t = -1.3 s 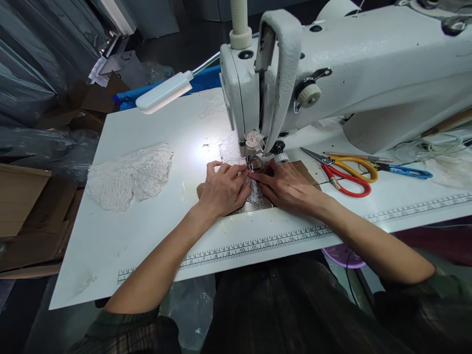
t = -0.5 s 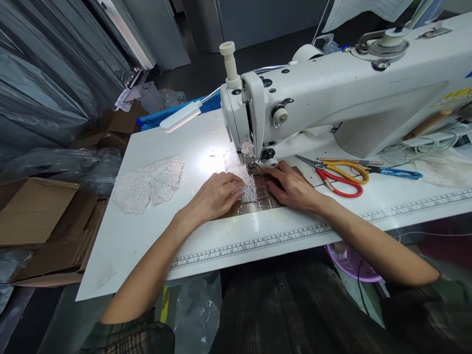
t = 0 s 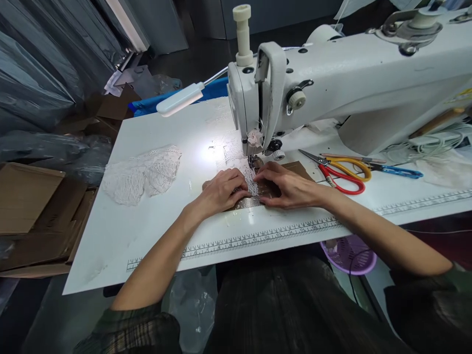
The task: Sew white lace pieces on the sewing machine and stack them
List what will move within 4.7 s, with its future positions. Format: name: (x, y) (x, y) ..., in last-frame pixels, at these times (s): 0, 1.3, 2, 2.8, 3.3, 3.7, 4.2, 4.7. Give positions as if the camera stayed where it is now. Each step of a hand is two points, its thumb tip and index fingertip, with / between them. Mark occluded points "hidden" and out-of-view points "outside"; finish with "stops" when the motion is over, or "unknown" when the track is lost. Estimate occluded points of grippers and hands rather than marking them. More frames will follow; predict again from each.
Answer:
white lace piece: (240, 174) (243, 169) (242, 168) (237, 163) (233, 159) (232, 153) (230, 150) (229, 151)
left hand: (249, 192)/(246, 193) (251, 190)/(251, 193) (251, 196)/(253, 197) (254, 196)/(252, 188) (254, 195)/(251, 180) (252, 192)/(251, 174) (253, 190)/(251, 169) (254, 191)/(251, 167)
right hand: (262, 202)/(253, 183) (264, 192)/(256, 193) (266, 186)/(252, 185) (263, 180)/(250, 175) (262, 182)/(250, 175) (262, 180)/(250, 174) (268, 169)/(267, 176) (264, 170)/(261, 169)

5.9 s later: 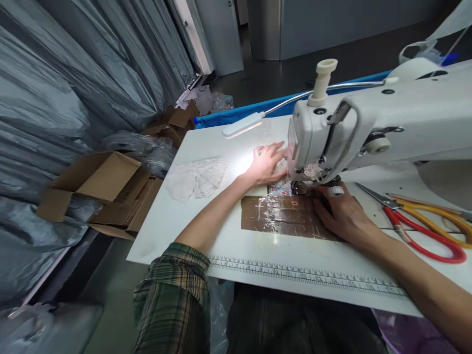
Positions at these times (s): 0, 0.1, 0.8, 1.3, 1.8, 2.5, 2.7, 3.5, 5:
white lace piece: hidden hidden (204, 178) (296, 243) (325, 303) (304, 217) (306, 217) (277, 220) (275, 223)
left hand: (286, 168)/(288, 152) (281, 180)/(285, 163) (203, 174)/(205, 180) (297, 240)/(297, 236) (300, 307)/(323, 291) (274, 210)/(278, 197) (281, 229)/(287, 216) (277, 215)/(268, 194) (275, 215)/(266, 198)
right hand: (315, 202)/(311, 194) (314, 203)/(310, 195) (313, 204)/(308, 193) (293, 240)/(283, 236) (345, 318)/(313, 290) (329, 207)/(330, 210) (327, 211)/(324, 205) (299, 215)/(286, 206) (301, 220)/(286, 209)

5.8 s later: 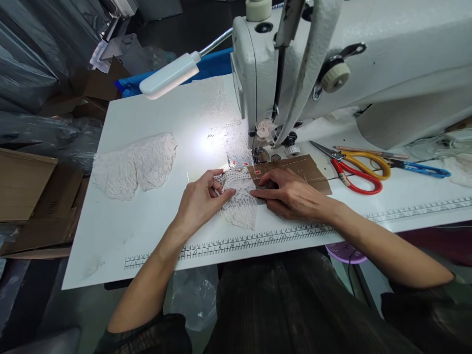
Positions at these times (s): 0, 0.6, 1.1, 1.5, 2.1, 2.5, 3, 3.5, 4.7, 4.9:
white lace piece: (239, 198) (238, 198) (239, 195) (245, 196) (249, 192) (251, 186) (250, 184) (250, 183) (248, 171) (243, 171)
left hand: (235, 191)/(226, 174) (229, 186)/(222, 170) (226, 183)/(225, 173) (249, 195)/(252, 183) (254, 189)/(255, 172) (252, 181)/(255, 166) (251, 178)/(255, 165) (251, 179)/(257, 165) (251, 176)/(253, 164) (240, 167)/(242, 157)
right hand: (267, 201)/(250, 197) (267, 200)/(250, 197) (267, 201)/(250, 197) (267, 201)/(250, 197) (267, 193)/(254, 188) (267, 189)/(254, 183) (267, 188)/(253, 181) (267, 187)/(253, 181) (270, 180)/(257, 168) (275, 174)/(262, 160)

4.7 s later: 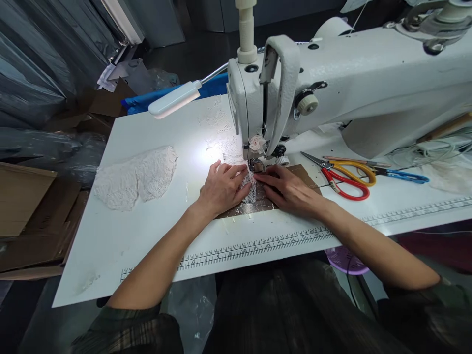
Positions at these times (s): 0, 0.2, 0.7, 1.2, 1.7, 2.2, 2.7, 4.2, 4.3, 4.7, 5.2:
white lace piece: (244, 180) (240, 180) (241, 175) (241, 174) (240, 172) (240, 172) (240, 172) (234, 161) (233, 160) (232, 155) (230, 152)
left hand: (248, 185)/(249, 174) (236, 176)/(239, 168) (246, 194)/(246, 197) (247, 186)/(246, 188) (251, 197)/(252, 198) (251, 197)/(250, 200) (251, 198)/(251, 201) (248, 195)/(253, 186) (249, 194)/(252, 184) (250, 191)/(251, 180) (249, 190)/(251, 173)
right hand: (265, 188)/(252, 177) (269, 183)/(257, 170) (269, 186)/(258, 178) (261, 204)/(249, 197) (269, 187)/(260, 190) (266, 185)/(251, 179) (266, 185)/(251, 180) (263, 186)/(249, 178) stops

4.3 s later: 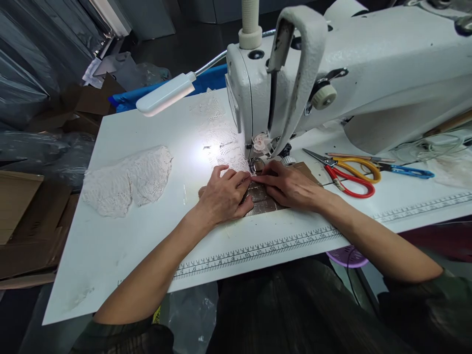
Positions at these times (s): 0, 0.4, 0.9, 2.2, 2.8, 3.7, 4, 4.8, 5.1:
white lace piece: (233, 159) (232, 153) (230, 150) stops
white lace piece: hidden hidden hidden (121, 189) (131, 186) (262, 237) (267, 202) (269, 196) (262, 202)
left hand: (251, 195)/(254, 184) (252, 191)/(253, 180) (251, 190)/(253, 173) (190, 167)/(176, 155) (142, 182)/(146, 190) (231, 206)/(228, 186) (233, 188)/(241, 187) (255, 214)/(257, 194) (248, 200)/(246, 182)

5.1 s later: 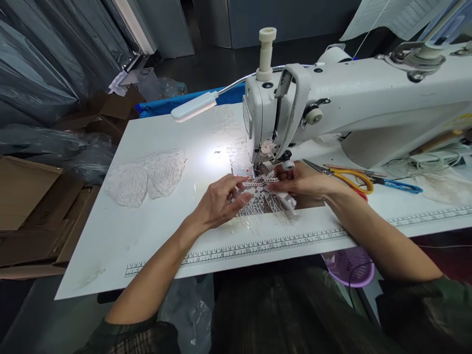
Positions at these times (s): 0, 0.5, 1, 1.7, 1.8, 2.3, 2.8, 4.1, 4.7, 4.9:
white lace piece: (264, 200) (244, 205) (245, 203) (245, 200) (245, 201) (244, 201) (243, 201) (252, 198) stops
left hand: (253, 196)/(251, 183) (236, 201)/(233, 185) (241, 195)/(230, 179) (243, 194)/(229, 178) (242, 193)/(229, 177) (241, 192)/(228, 177) (241, 192)/(228, 177) (255, 193)/(257, 181) stops
right hand: (265, 191)/(269, 186) (269, 191)/(260, 187) (266, 194)/(254, 185) (271, 194)/(257, 191) (273, 197)/(257, 194) (271, 205)/(256, 203) (271, 205)/(257, 204) (267, 198)/(255, 194) stops

